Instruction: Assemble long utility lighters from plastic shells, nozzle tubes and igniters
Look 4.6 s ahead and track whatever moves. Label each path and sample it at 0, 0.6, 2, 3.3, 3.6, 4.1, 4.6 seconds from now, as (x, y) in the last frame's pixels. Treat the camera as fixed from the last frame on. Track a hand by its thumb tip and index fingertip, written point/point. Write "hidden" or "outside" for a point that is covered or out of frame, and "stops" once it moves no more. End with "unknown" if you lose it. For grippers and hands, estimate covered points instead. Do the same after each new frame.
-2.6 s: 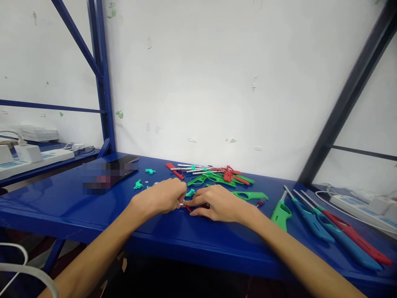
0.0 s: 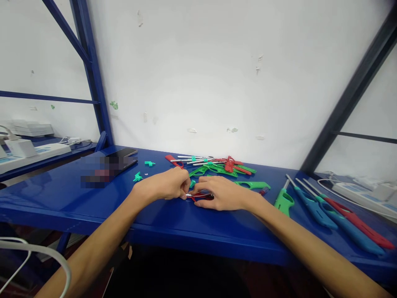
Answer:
red lighter shell half: (203, 198) (204, 198) (205, 201) (215, 202) stops
metal nozzle tube with teal collar and wires: (187, 196) (168, 197) (181, 198) stops
right hand: (196, 205)/(192, 199) (197, 205)/(193, 199) (198, 196)/(199, 191) (210, 201)/(214, 202) stops

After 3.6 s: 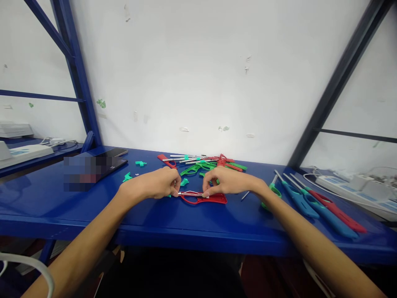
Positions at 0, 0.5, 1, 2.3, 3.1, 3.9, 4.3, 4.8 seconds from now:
metal nozzle tube with teal collar and wires: (172, 195) (172, 195) (173, 196) (180, 194) (180, 194) (183, 194) (147, 190) (147, 190)
left hand: (178, 195)/(174, 192) (179, 195)/(174, 192) (178, 195)/(174, 192) (179, 195)/(175, 192) (180, 194)/(175, 192) (184, 193)/(181, 189) (197, 198)/(195, 200) (201, 201)/(195, 197)

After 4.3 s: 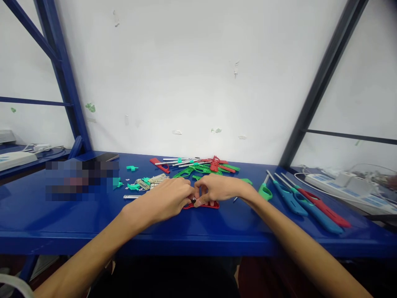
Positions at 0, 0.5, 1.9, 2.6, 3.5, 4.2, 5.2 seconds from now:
metal nozzle tube with teal collar and wires: (133, 197) (133, 197) (133, 197) (133, 197) (185, 195) (138, 194) hidden
left hand: (190, 202)/(187, 204) (194, 205)/(188, 201) (189, 202)/(191, 203) (190, 206)/(194, 202) (185, 197)/(182, 191) (185, 199)/(182, 195) unknown
right hand: (194, 207)/(199, 202) (197, 202)/(198, 203) (200, 206)/(200, 203) (200, 203)/(201, 203) (200, 203)/(201, 203) (198, 200)/(200, 201) (188, 200)/(191, 198)

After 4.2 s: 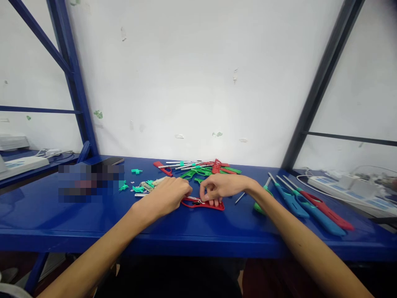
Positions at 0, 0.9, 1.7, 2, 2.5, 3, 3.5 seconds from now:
metal nozzle tube with teal collar and wires: (143, 195) hidden (172, 199) stops
right hand: (200, 202)/(202, 203) (189, 202)/(193, 200) stops

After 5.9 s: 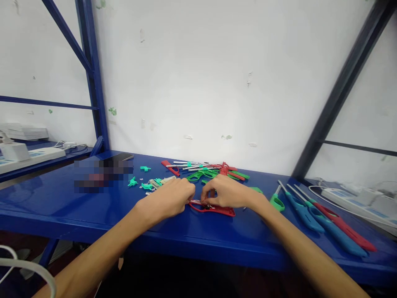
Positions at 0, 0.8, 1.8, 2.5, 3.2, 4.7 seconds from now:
metal nozzle tube with teal collar and wires: (192, 201) (191, 201) (153, 192) (191, 201) (168, 194) hidden
right hand: (200, 205)/(205, 204) (199, 204)/(204, 203) (200, 203)/(204, 202) (223, 174)/(223, 171) (211, 186)/(214, 185) (207, 214)/(212, 210)

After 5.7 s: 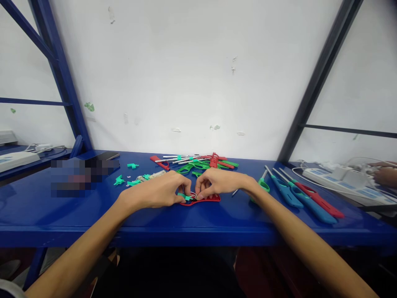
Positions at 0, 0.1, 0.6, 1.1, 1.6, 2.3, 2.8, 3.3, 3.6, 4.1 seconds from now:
small black igniter: (194, 198) (194, 198) (193, 198) (192, 198) (193, 198) (193, 199) (193, 195) (192, 186) stops
left hand: (188, 200)/(185, 198) (188, 201)/(184, 198) (189, 201)/(184, 199) (189, 201)/(184, 199) (189, 202)/(184, 200) (192, 202)/(185, 201) (188, 195)/(183, 196) (184, 181)/(189, 186) (191, 195)/(192, 189) (192, 192)/(188, 190)
right hand: (197, 201)/(199, 197) (197, 201)/(198, 197) (196, 199)/(198, 199) (195, 198)/(197, 199) (193, 196)/(197, 199) (198, 203)/(195, 194) (197, 203)/(194, 195) (194, 192)/(200, 182) (193, 189)/(199, 179) (192, 188)/(201, 181)

